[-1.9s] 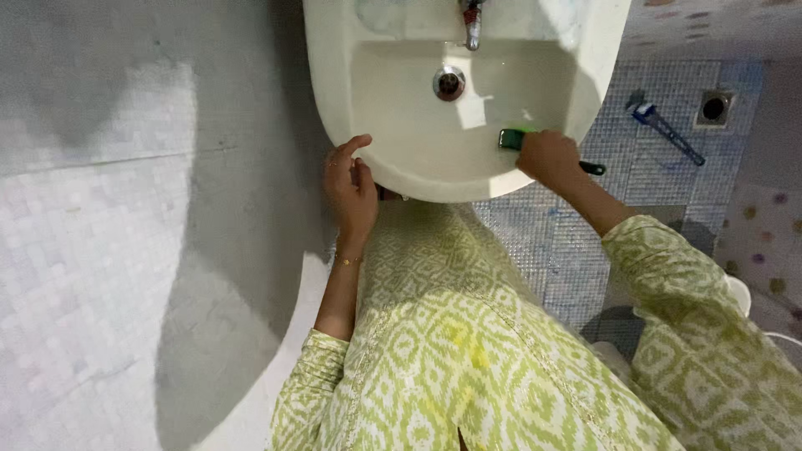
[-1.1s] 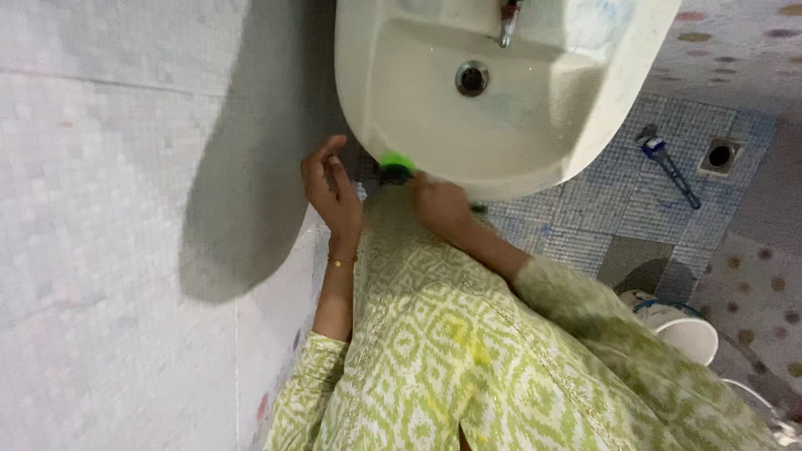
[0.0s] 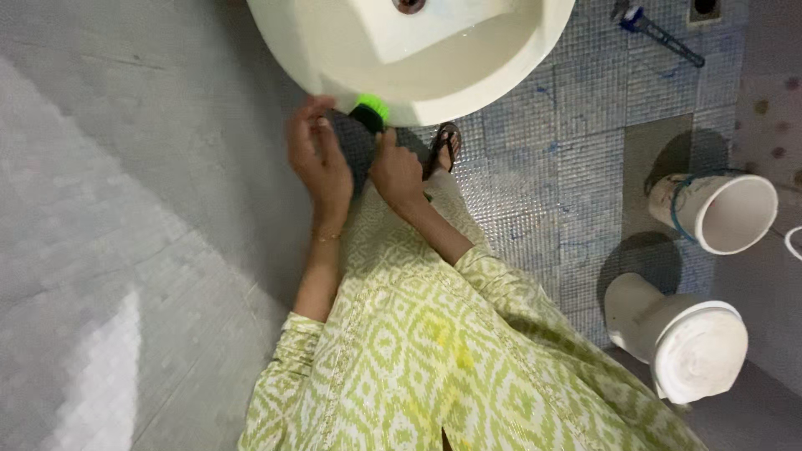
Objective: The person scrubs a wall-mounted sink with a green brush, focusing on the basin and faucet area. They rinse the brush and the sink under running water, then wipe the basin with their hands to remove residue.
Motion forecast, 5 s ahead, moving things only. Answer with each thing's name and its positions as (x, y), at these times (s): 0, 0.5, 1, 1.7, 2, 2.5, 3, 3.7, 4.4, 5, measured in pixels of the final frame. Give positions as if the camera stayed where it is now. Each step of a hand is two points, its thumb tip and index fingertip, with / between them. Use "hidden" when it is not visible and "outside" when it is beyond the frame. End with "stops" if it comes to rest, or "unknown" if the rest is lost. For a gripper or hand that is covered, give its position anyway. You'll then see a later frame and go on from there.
green scrub brush: (370, 118) (414, 105) (504, 60) (481, 3) (446, 66) (447, 67) outside outside outside outside
left hand: (317, 119)/(318, 97) (330, 109)/(331, 88) (333, 115)/(339, 95) (350, 112)/(353, 89) (350, 110)/(353, 88) (338, 109)/(341, 88) (345, 68)/(350, 44) (321, 65)/(327, 40) (275, 49)/(276, 22) (281, 46)/(284, 18)
right hand: (388, 146)/(397, 140) (421, 141)/(426, 129) (496, 94)/(499, 103) (492, 43)/(498, 41) (465, 84)/(471, 75) (464, 87)/(472, 82) (468, 8)/outside outside outside outside

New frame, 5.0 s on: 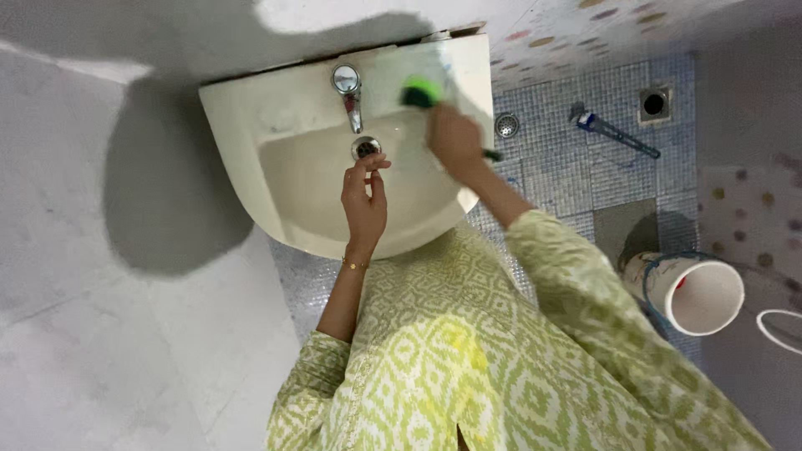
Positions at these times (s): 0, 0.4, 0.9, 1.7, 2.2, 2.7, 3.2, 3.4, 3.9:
green scrub brush: (421, 96) (418, 77) (374, 127) (351, 85) (399, 157) (361, 102) (322, 188) (326, 142) hidden
left hand: (376, 173)/(383, 155) (388, 170)/(396, 154) (370, 168)/(375, 164) (361, 166)/(366, 166) (341, 151)/(350, 144) (328, 147)/(331, 144) (319, 131)/(324, 130) (329, 136)/(336, 134) (347, 133)/(348, 133)
right hand: (440, 119)/(444, 112) (427, 108)/(435, 96) (380, 160)/(385, 154) (353, 115)/(356, 107) (400, 180)/(402, 179) (364, 128)/(363, 131) (328, 204)/(333, 192) (328, 162)/(337, 160) (288, 178)/(296, 180)

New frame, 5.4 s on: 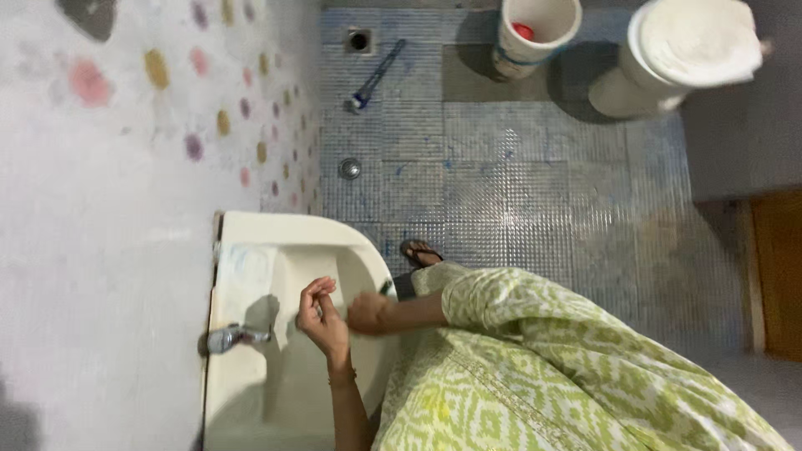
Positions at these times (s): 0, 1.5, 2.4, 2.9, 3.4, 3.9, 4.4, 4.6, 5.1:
green scrub brush: (383, 291) (345, 217) (319, 236) (345, 197) (323, 224) (302, 251) (290, 328) (190, 287) (183, 302)
left hand: (320, 291)/(325, 282) (313, 305)/(310, 297) (326, 295)/(325, 286) (314, 302)/(313, 294) (315, 299)/(314, 289) (311, 306)/(310, 296) (273, 379)/(266, 370) (274, 379)/(268, 369) (278, 375)/(273, 366)
right hand: (360, 329)/(362, 324) (363, 216)/(355, 209) (338, 233)/(324, 224) (361, 198)/(356, 193) (358, 277)/(346, 269) (319, 248)/(307, 236) (304, 305)/(293, 301) (233, 275)/(221, 273) (225, 285)/(212, 286)

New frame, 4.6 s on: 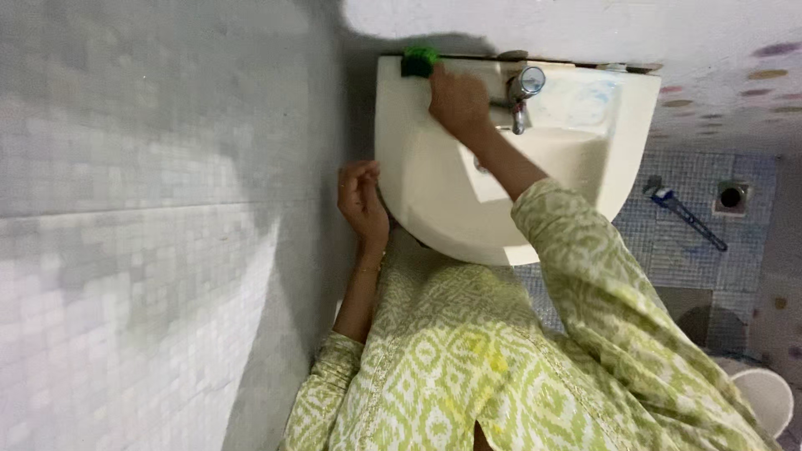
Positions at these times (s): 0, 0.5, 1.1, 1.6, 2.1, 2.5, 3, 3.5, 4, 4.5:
green scrub brush: (420, 64) (403, 61) (390, 117) (482, 90) (487, 111) (384, 114) (393, 116) (376, 105) (476, 160) (479, 196)
left hand: (366, 172)/(376, 164) (366, 173)/(376, 167) (367, 172)/(376, 165) (370, 172)/(382, 165) (375, 178)/(382, 169) (382, 185)/(390, 176) (387, 185)/(395, 175) (371, 185)/(383, 179) (368, 180)/(380, 179) (385, 176)/(397, 176)
right hand: (437, 102)/(436, 90) (425, 96)/(422, 84) (420, 136)/(414, 121) (480, 119)/(491, 111) (480, 140)/(492, 126) (403, 147)/(408, 130) (408, 148)/(416, 130) (393, 132)/(402, 125) (479, 179)/(482, 170) (486, 209)/(489, 210)

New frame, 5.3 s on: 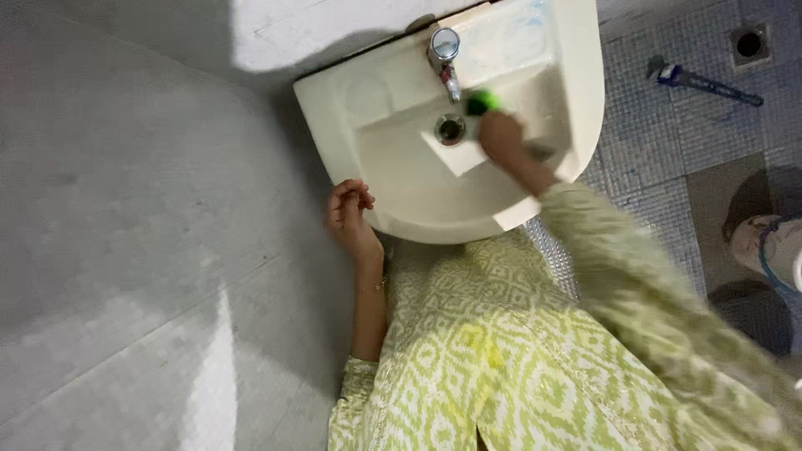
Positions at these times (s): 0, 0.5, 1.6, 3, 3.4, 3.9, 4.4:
green scrub brush: (480, 106) (507, 128) (462, 98) (470, 104) (384, 158) (393, 130) (464, 106)
left hand: (352, 190)/(358, 185) (359, 183)/(366, 178) (346, 184)/(355, 179) (351, 197)/(360, 193) (350, 212)/(358, 207) stops
right hand: (481, 120)/(486, 135) (499, 142)/(502, 147) (447, 107)/(438, 123) (483, 110)/(491, 112) (408, 170)/(414, 170) (413, 137)/(416, 134) (473, 112)/(478, 97)

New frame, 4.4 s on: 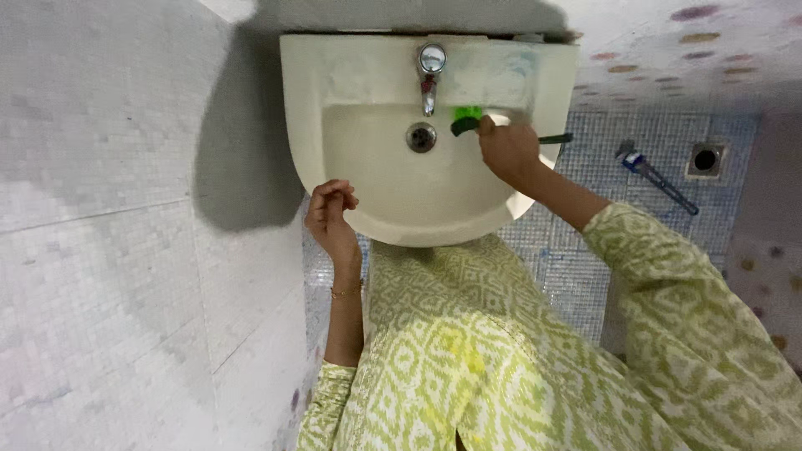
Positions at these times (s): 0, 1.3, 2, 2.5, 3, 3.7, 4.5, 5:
green scrub brush: (469, 121) (482, 112) (537, 113) (576, 67) (561, 55) (497, 93) (565, 56) (530, 36)
left hand: (334, 189)/(345, 185) (400, 178)/(413, 176) (413, 172)/(427, 173) (438, 149)/(451, 150) (439, 142)/(453, 140) (445, 138)/(458, 133) (438, 143)/(452, 138) (425, 153)/(438, 147)
right hand: (475, 130)/(484, 118) (473, 132)/(469, 139) (515, 119)/(493, 127) (574, 81)/(569, 96) (551, 90)/(555, 95) (521, 105)/(530, 109) (570, 82)/(581, 99) (530, 66)/(542, 77)

